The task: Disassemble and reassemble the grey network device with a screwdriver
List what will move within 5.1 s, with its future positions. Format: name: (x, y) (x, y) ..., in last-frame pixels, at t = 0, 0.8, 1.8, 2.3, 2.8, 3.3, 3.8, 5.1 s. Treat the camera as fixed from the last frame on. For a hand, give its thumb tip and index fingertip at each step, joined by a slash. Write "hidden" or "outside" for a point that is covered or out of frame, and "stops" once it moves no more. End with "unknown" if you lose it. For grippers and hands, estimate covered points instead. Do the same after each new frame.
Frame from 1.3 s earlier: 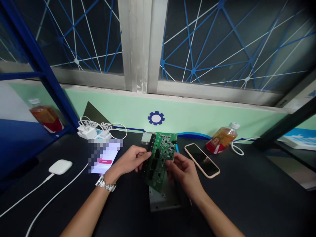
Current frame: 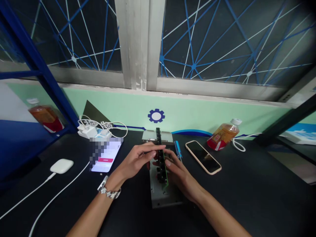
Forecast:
green circuit board: (161, 160) (161, 161) (161, 157) (167, 167) (159, 156) (157, 150) (155, 159) (162, 158)
left hand: (156, 152)/(165, 147) (154, 149)/(154, 154) (152, 165)/(161, 170) (153, 174)/(158, 146) (151, 157)/(149, 129) (146, 147)/(145, 137) (142, 155)/(147, 151) (158, 154)/(171, 161)
right hand: (167, 162)/(162, 152) (171, 168)/(161, 154) (172, 161)/(165, 147) (173, 166)/(171, 142) (170, 165)/(166, 155) (167, 166)/(168, 166) (174, 155)/(171, 147) (171, 158)/(171, 143)

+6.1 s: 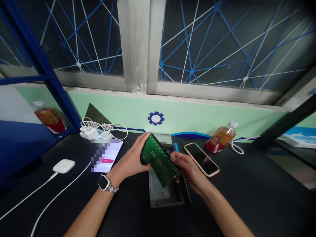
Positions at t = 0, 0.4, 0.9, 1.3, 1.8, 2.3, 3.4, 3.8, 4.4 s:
left hand: (148, 164)/(151, 134) (147, 157)/(148, 140) (149, 152)/(149, 153) (150, 149)/(147, 154) (148, 148)/(147, 151) (159, 155)/(160, 153) (150, 151)/(153, 146) (149, 154)/(152, 148) (156, 152)/(159, 148)
right hand: (171, 158)/(172, 164) (170, 164)/(170, 169) (171, 168)/(169, 169) (167, 159)/(165, 160) (179, 160)/(170, 150) (160, 183)/(158, 155) (165, 165)/(165, 154) (164, 163)/(161, 155) (163, 163)/(153, 156)

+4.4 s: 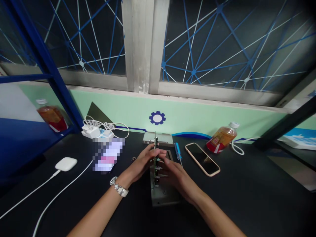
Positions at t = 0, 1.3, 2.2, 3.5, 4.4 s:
green circuit board: (157, 161) (160, 162) (166, 165) (167, 173) (165, 155)
left hand: (159, 151)/(162, 147) (156, 152)/(156, 144) (159, 158)/(158, 162) (161, 176)/(161, 144) (158, 154)/(155, 158)
right hand: (165, 161)/(156, 155) (166, 163)/(166, 146) (172, 156)/(169, 149) (173, 169)/(167, 152) (175, 158)/(179, 153)

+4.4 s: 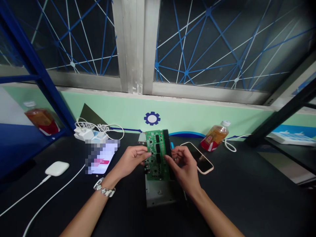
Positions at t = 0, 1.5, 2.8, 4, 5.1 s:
green circuit board: (159, 155) (153, 160) (159, 146) (151, 162) (158, 177)
left hand: (151, 155)/(149, 159) (145, 148)/(146, 142) (145, 148)/(146, 153) (147, 155)/(150, 141) (152, 177)/(158, 153)
right hand: (168, 157)/(172, 152) (158, 162)/(153, 155) (175, 151)/(169, 158) (149, 188)/(147, 160) (171, 161)/(164, 157)

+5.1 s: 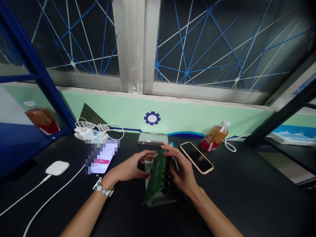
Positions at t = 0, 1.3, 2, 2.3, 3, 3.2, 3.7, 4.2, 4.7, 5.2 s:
green circuit board: (157, 176) (158, 164) (152, 176) (153, 179) stops
left hand: (152, 176)/(158, 153) (146, 145)/(152, 143) (148, 158)/(148, 149) (149, 161)/(147, 154) stops
right hand: (170, 161)/(164, 157) (158, 167)/(153, 163) (163, 173)/(160, 154) (164, 175)/(160, 158) (168, 175)/(159, 160) (167, 172)/(164, 159) (166, 169)/(168, 159) (166, 169)/(168, 161) (158, 172)/(160, 175) (162, 169)/(167, 166)

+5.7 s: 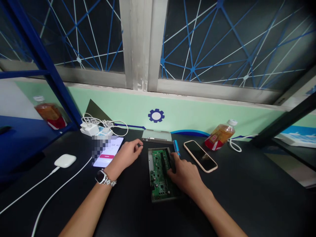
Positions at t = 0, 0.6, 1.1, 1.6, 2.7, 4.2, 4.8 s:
blue-handled screwdriver: (178, 155) (178, 155) (178, 155) (179, 157) (195, 143) (170, 126) (169, 127)
small screw: hidden hidden hidden (151, 154) (156, 152) stops
left hand: (142, 148)/(143, 147) (134, 155)/(135, 153) (135, 154)/(137, 155) (151, 154)/(151, 155) (154, 153)/(155, 152) stops
right hand: (172, 168)/(173, 158) (173, 170)/(173, 158) (171, 169)/(170, 155) (173, 159)/(176, 156) (186, 144)/(185, 145) (166, 134)/(167, 140) (165, 135)/(167, 140)

